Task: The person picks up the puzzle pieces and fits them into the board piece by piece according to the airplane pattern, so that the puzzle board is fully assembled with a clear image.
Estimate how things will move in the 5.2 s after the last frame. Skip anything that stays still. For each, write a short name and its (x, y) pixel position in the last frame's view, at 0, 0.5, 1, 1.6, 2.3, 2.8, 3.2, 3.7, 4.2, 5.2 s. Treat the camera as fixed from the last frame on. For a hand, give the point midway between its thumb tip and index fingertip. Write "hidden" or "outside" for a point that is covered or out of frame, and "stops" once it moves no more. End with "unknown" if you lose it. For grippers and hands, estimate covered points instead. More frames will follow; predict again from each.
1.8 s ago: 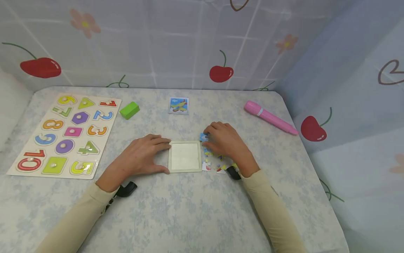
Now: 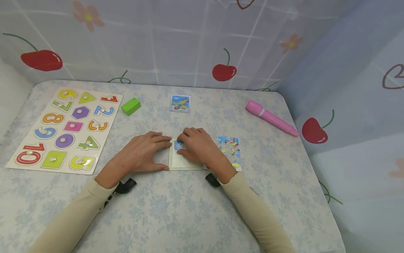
blue sky edge puzzle piece: (223, 140) (223, 140) (223, 140) (223, 140) (223, 140) (223, 140) (224, 140) (220, 138) (212, 137) (192, 143)
right hand: (180, 147) (178, 148) (178, 148) (195, 140) (220, 138) (224, 141) (225, 142) (223, 139) (215, 139) (195, 143)

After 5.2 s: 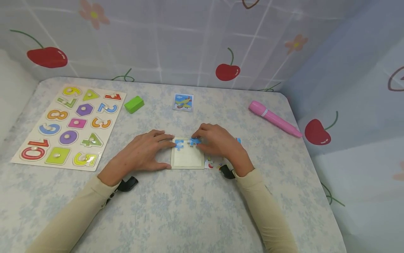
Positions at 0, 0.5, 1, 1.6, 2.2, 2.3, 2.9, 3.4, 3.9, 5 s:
right hand: (197, 142) (192, 145) (190, 145) (192, 144) (204, 138) (206, 137) (219, 136) (232, 136) (236, 140) (234, 140)

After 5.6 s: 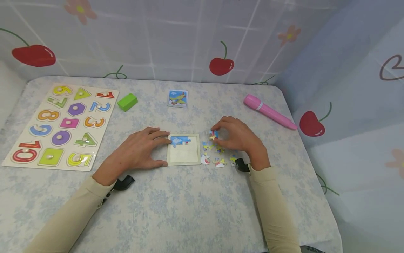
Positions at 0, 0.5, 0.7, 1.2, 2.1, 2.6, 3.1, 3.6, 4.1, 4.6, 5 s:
puzzle piece with red airplane tail: (215, 135) (200, 138) (196, 139) (193, 140) stops
puzzle piece with yellow airplane nose: (208, 146) (208, 146) (208, 146) (208, 146) (208, 146) (208, 146) (208, 146) (207, 145) (205, 144) (197, 144) (187, 147)
right hand: (215, 137) (201, 140) (198, 141) (194, 142) (194, 143) (201, 142) (205, 145) (209, 147) (205, 146) (198, 147) (189, 148)

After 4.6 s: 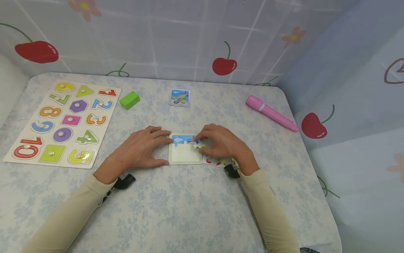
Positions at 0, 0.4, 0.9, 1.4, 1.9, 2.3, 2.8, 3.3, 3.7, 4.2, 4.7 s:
puzzle piece with yellow airplane nose: (199, 144) (188, 146) (180, 148) (177, 149) stops
right hand: (199, 147) (190, 147) (182, 148) (179, 149) (178, 150) (178, 150) (185, 147) (195, 143) (201, 142) (212, 144) (219, 148)

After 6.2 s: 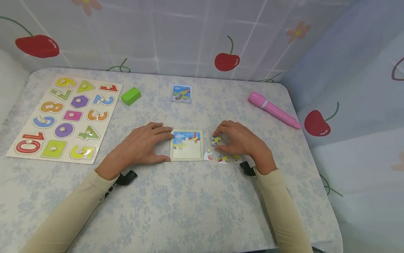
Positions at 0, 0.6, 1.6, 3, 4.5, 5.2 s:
puzzle piece with yellow airplane body: (217, 141) (205, 137) (190, 143) (188, 144) stops
right hand: (218, 144) (206, 140) (190, 145) (189, 146) (225, 142) (239, 144)

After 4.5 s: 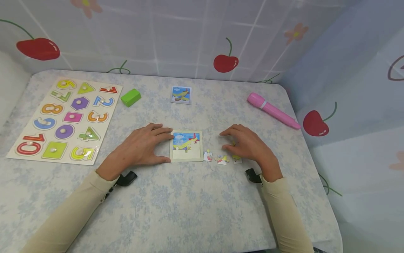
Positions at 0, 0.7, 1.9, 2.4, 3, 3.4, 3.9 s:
blue and yellow edge puzzle piece: hidden (236, 145) (224, 138) (211, 137) (200, 141) (195, 144) (195, 146)
right hand: (224, 142) (238, 145) (226, 140) (215, 138) (204, 142) (199, 145) (198, 148)

